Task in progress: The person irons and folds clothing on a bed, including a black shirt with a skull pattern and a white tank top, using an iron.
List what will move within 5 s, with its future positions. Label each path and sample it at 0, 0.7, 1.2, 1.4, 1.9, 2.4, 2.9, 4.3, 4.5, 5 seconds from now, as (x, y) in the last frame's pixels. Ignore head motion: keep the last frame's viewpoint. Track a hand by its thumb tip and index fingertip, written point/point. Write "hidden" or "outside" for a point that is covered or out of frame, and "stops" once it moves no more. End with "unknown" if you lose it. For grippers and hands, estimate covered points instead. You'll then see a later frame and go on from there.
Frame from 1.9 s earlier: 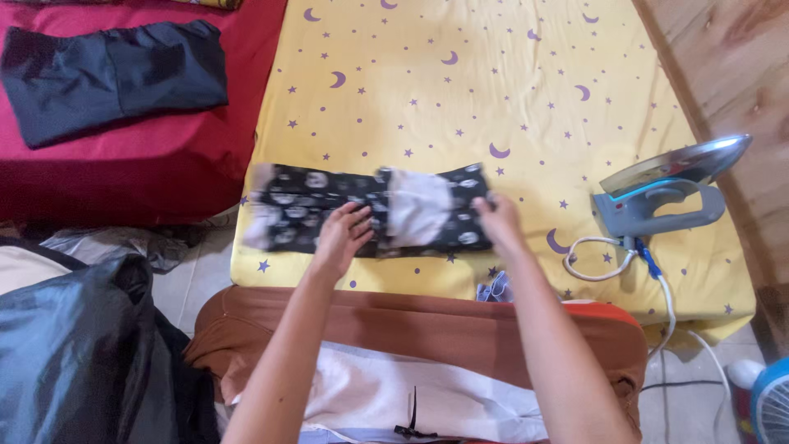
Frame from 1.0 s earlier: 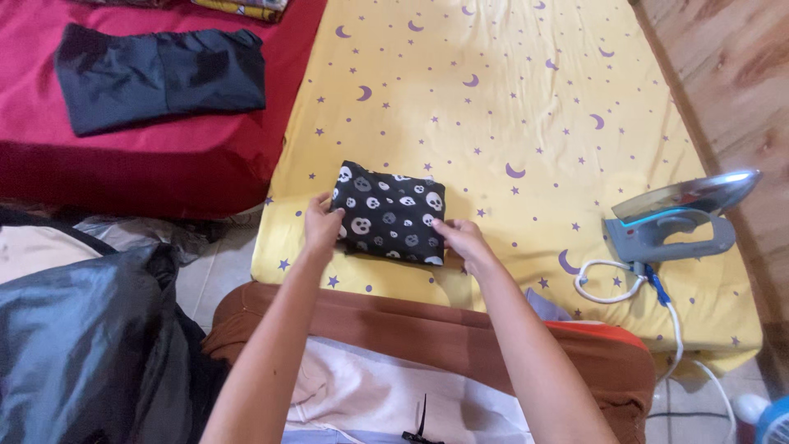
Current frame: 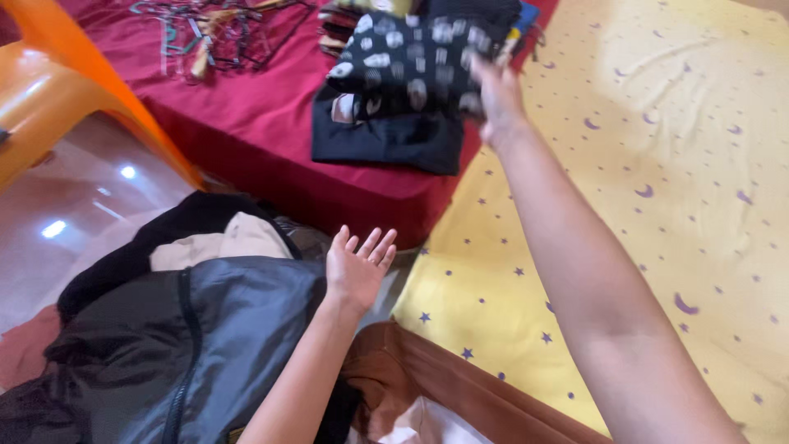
black skull-pattern shirt: (413, 64) (397, 114) stops
dark gray zip jacket: (185, 352) (185, 352) (176, 385) (48, 398) outside outside outside hidden hidden hidden
white tank top: (224, 244) (224, 244) (224, 244) (224, 244) (243, 254) (307, 217) (562, 106) (564, 218) (565, 218) (584, 219)
left hand: (342, 228)/(352, 236) (302, 268)/(284, 246) outside outside (249, 311)/(219, 295) (324, 195)/(309, 193) outside (481, 247)/(458, 217) (482, 243)/(473, 231) (506, 237)/(489, 208)
right hand: (472, 60)/(469, 59) (347, 246)/(344, 227) (304, 368)/(278, 311) (290, 346)/(273, 308) (339, 317)/(328, 294) (343, 322)/(334, 276) (729, 137)/(705, 118) (625, 319)/(635, 290) (633, 309)/(634, 302) (724, 311)/(721, 292)

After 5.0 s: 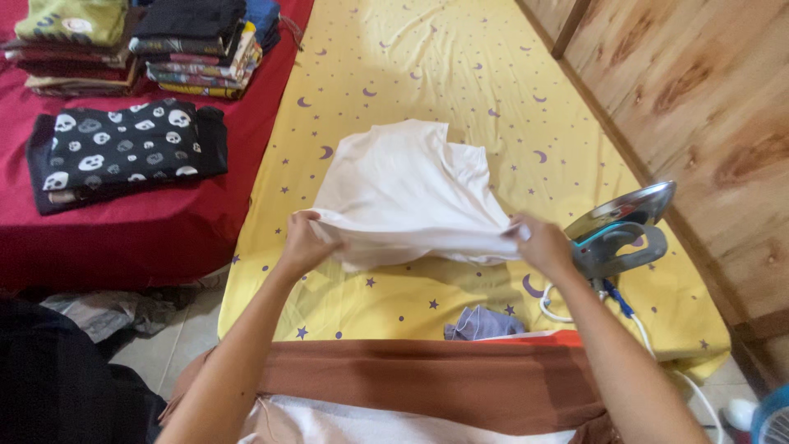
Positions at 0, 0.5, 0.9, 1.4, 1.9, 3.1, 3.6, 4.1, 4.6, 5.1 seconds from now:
white tank top: (404, 197) (433, 117) (425, 102) (441, 11) (390, 200) (438, 179) (532, 180) (467, 93) (419, 196) (409, 206)
left hand: (336, 239)/(312, 217) (217, 113)/(204, 96) outside unknown
right hand: (517, 238)/(510, 224) outside outside outside (535, 277)/(522, 266) (450, 161)/(439, 147) outside (689, 38)/(679, 23) (581, 282)/(587, 264) (605, 258)/(621, 250)

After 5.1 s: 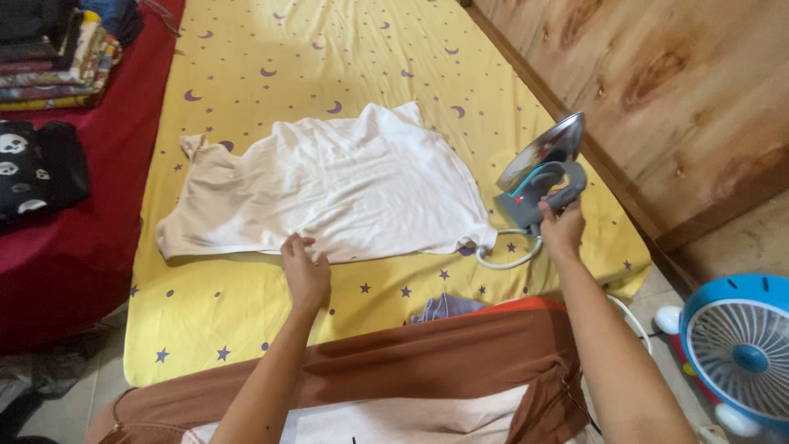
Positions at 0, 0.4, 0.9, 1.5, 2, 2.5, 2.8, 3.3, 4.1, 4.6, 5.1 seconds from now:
white tank top: (339, 191) (339, 191) (346, 184) (430, 133) outside (363, 161) (366, 168) (375, 172) (376, 169) (370, 168) (366, 169)
gray and teal iron: (542, 176) (601, 174) (604, 186) stops
left hand: (324, 254)/(310, 239) (310, 247)/(305, 238) (301, 246)/(283, 248) (248, 138)/(243, 123) outside (301, 224)/(267, 211) (303, 233)/(284, 226) (306, 243)/(291, 239) (219, 190)/(189, 184) (204, 209)/(176, 183) (320, 241)/(328, 223)
right hand: (543, 206)/(556, 195) (590, 204)/(608, 194) (495, 244)/(513, 215) (673, 59)/(655, 57) outside (513, 221)/(511, 215) (509, 231)/(517, 215) (516, 231)/(517, 207) (338, 249)/(342, 215) (341, 247)/(341, 214) (507, 236)/(494, 211)

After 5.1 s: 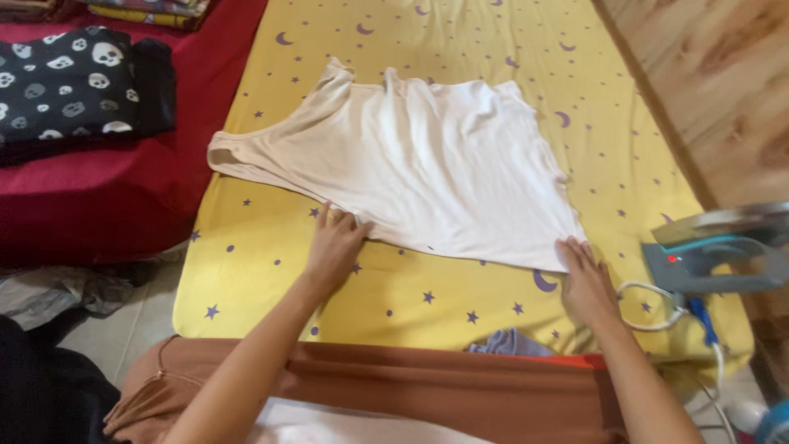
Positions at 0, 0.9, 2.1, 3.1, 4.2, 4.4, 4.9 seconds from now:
white tank top: (425, 166) (439, 192) (419, 195) (419, 195) (415, 202) (418, 186) (427, 186)
gray and teal iron: (721, 250) (721, 250) (722, 214) (504, 258) (463, 196) (418, 229) (371, 188)
left hand: (360, 238)/(372, 220) (354, 278)/(350, 272) (381, 244)/(371, 229) (387, 215)/(375, 191) (259, 187)/(259, 159) (239, 200)/(234, 181) (242, 205)/(236, 200)
right hand: (567, 272)/(557, 240) (602, 305)/(580, 271) (719, 229)/(759, 221) (505, 238)/(508, 218) (467, 185)/(464, 173) (435, 211)/(422, 200) (377, 173)/(371, 161)

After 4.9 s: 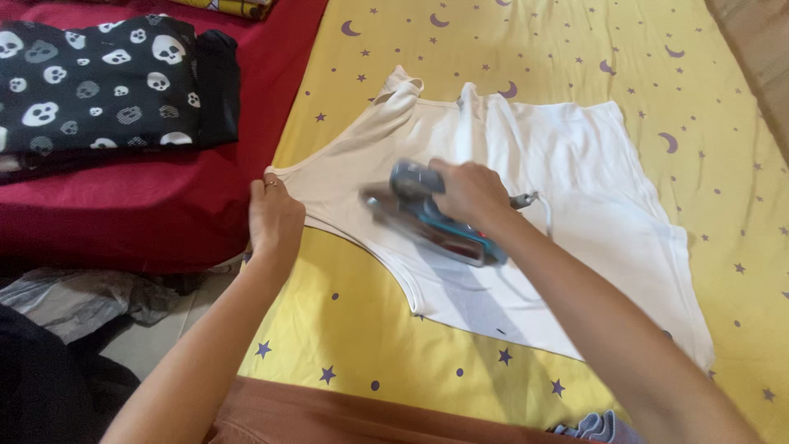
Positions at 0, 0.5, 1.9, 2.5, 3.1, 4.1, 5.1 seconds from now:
white tank top: (493, 216) (480, 210) (480, 210) (485, 218) (478, 221) (485, 212) (499, 261)
gray and teal iron: (432, 216) (516, 262) outside outside outside stops
left hand: (281, 216)/(274, 209) (377, 259)/(355, 245) (405, 313)/(422, 289) (407, 303)/(416, 294) (377, 288)/(398, 279) (382, 250)/(392, 227) (369, 262)/(361, 238)
right hand: (438, 196)/(431, 181) (517, 243)/(509, 225) outside outside (640, 379)/(637, 337) (666, 326)/(656, 308) (677, 330)/(687, 310)

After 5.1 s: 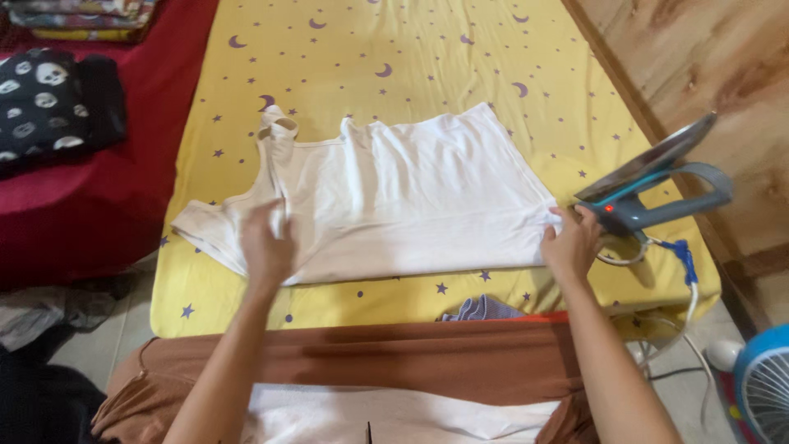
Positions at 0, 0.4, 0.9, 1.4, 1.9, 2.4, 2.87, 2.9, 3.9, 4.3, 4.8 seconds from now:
white tank top: (394, 203) (388, 208) (398, 207) (385, 201) (382, 213) (402, 232) (399, 214) (400, 213) (365, 202) (368, 197) (404, 211)
left hand: (286, 221)/(275, 203) (199, 225)/(180, 214) (240, 262)/(217, 231) (342, 280)/(370, 249) (322, 179)/(320, 157) (380, 137)/(367, 132) (372, 120)/(360, 108) (374, 121)/(362, 106) (539, 258)/(540, 222) (517, 232)/(518, 215) (277, 156)/(278, 131)
right hand: (546, 231)/(550, 215) (419, 250)/(417, 230) (413, 281)/(406, 244) (576, 261)/(546, 235) (505, 178)/(498, 158) (507, 114)/(520, 114) (515, 109)/(532, 101) (514, 109)/(531, 98) (548, 220)/(563, 233) (551, 210)/(566, 211) (361, 173)/(359, 157)

